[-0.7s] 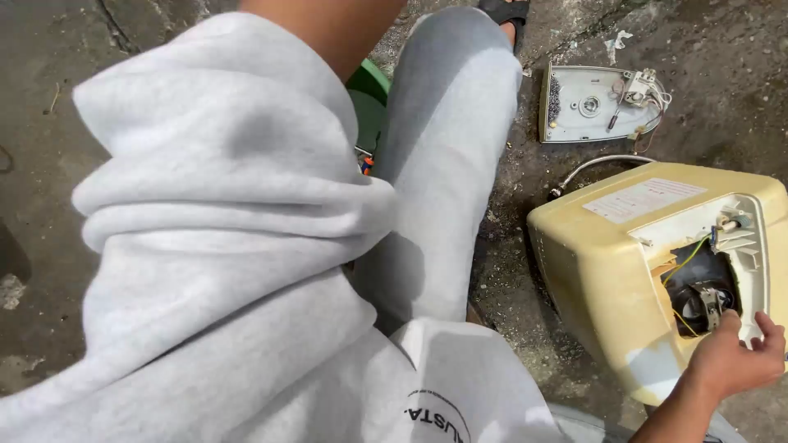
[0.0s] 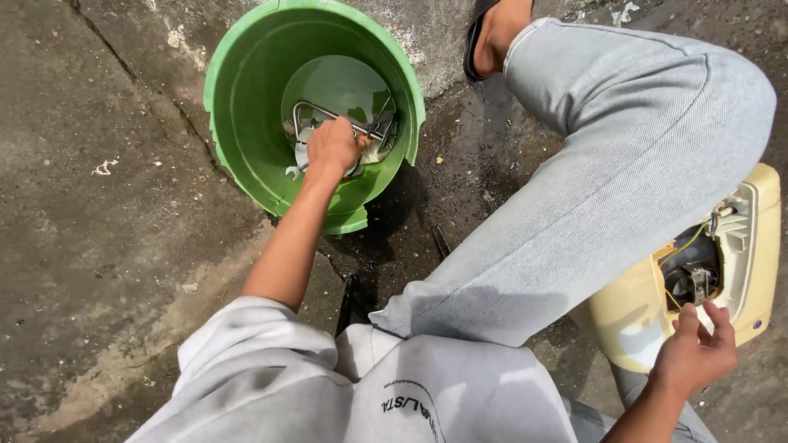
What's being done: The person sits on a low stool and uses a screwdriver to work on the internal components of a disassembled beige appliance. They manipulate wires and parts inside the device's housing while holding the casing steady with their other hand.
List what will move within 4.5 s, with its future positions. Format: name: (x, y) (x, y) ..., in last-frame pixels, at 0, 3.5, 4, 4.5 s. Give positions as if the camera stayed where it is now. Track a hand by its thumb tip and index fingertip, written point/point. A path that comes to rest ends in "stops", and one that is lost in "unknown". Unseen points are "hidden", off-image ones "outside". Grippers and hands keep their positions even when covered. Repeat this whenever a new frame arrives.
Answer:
left hand: (357, 137)/(349, 135) (754, 292)/(758, 295) (775, 302)/(780, 301) (771, 307)/(770, 305)
right hand: (691, 311)/(703, 305) (733, 379)/(709, 389) unknown

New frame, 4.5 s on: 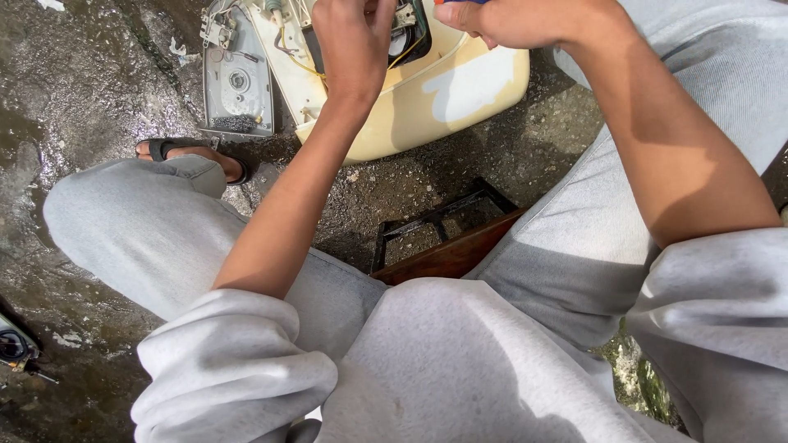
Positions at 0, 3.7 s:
left hand: outside/(364, 16) outside

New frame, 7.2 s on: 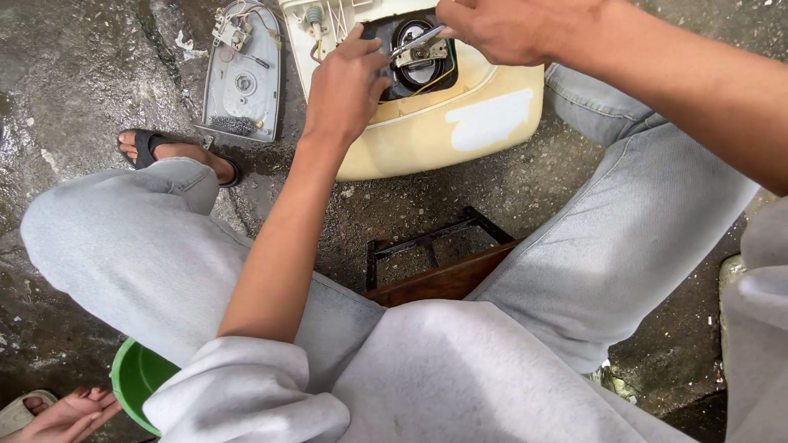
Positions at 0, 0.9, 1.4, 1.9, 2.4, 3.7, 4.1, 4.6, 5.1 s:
blue and orange screwdriver: hidden (465, 41) (444, 10) (438, 49) (457, 24) outside outside outside outside
metal wrench: (419, 41) (420, 32) (409, 41) (406, 40) (414, 26) (417, 22) (414, 29) (414, 33) (418, 28)
left hand: (384, 78)/(386, 70) (348, 110)/(323, 82) (339, 109)/(317, 82) (347, 107)/(325, 83) (344, 110)/(320, 98) (369, 159)/(376, 121) (385, 177)/(378, 103) (386, 168)/(382, 117) (390, 171)/(383, 114)
right hand: (448, 34)/(463, 21) (455, 4)/(464, 11) (422, 11)/(439, 27) (426, 13)/(439, 25) outside (430, 4)/outside (432, 15)/(444, 10) (425, 28)/(450, 8) (447, 14)/(457, 10)

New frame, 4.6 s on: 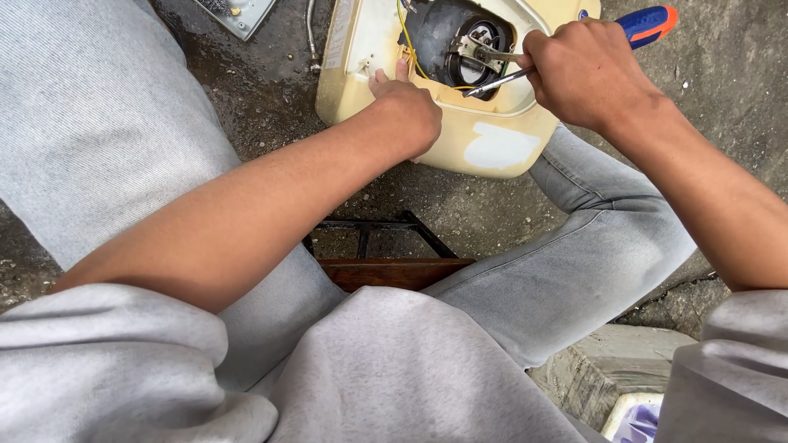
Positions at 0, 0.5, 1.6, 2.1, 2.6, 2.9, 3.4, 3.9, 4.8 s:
blue and orange screwdriver: (573, 53) (580, 48) (558, 67) (547, 73) (543, 53) (565, 27) (556, 62) (567, 61) (556, 64)
left hand: (411, 163)/(422, 110) (414, 167)/(423, 107) (401, 156)/(424, 101) (402, 150)/(421, 101) (402, 142)/(419, 111) (405, 136)/(421, 96) stops
right hand: (523, 60)/(550, 57) (550, 62)/(554, 63) (570, 42)/(561, 47) (560, 41)/(555, 52) (562, 31)/(541, 28) (546, 35)/(554, 35) (564, 40)/(539, 34) (539, 62)/(536, 68) (558, 52)/(545, 49)

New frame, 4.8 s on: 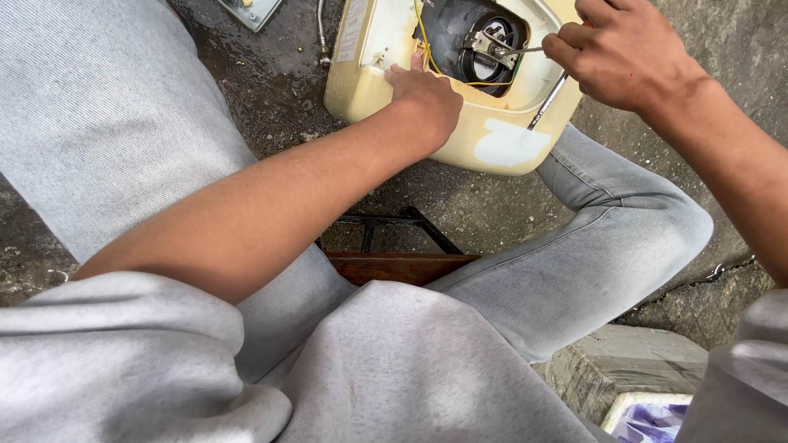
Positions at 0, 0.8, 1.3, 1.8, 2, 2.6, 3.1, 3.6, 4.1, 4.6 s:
blue and orange screwdriver: (575, 59) (586, 34) (585, 64) (584, 60) (585, 54) (590, 40) (604, 35) (591, 69) (594, 40) (613, 27)
right hand: (578, 47)/(565, 44) (576, 31)/(560, 32) (559, 59)/(562, 73) (567, 54)/(571, 52) (558, 50)/(568, 44) (565, 47)/(564, 46) (575, 54)/(579, 55) (563, 79)/(565, 82) (561, 49)/(572, 53) (583, 39)/(561, 35)

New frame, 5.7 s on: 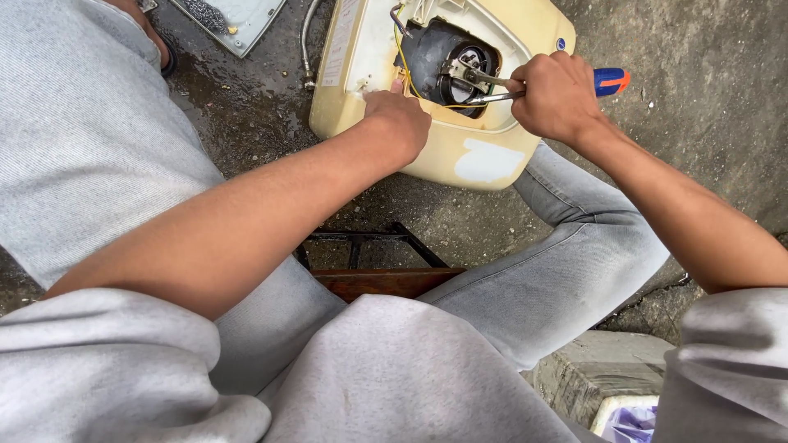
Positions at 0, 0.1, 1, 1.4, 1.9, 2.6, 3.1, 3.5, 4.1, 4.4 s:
blue and orange screwdriver: (548, 90) (545, 89) (564, 63) (566, 46) (553, 83) (576, 59) (567, 61) (548, 85) (570, 52) (566, 53)
right hand: (524, 86)/(527, 108) (517, 85)/(525, 108) (532, 79)/(535, 82) (531, 76)/(529, 69) (525, 77)/(528, 102) (525, 81)/(537, 77) (529, 86)/(541, 89) (518, 77)/(517, 96) (533, 77)/(536, 75) (528, 78)/(529, 76)

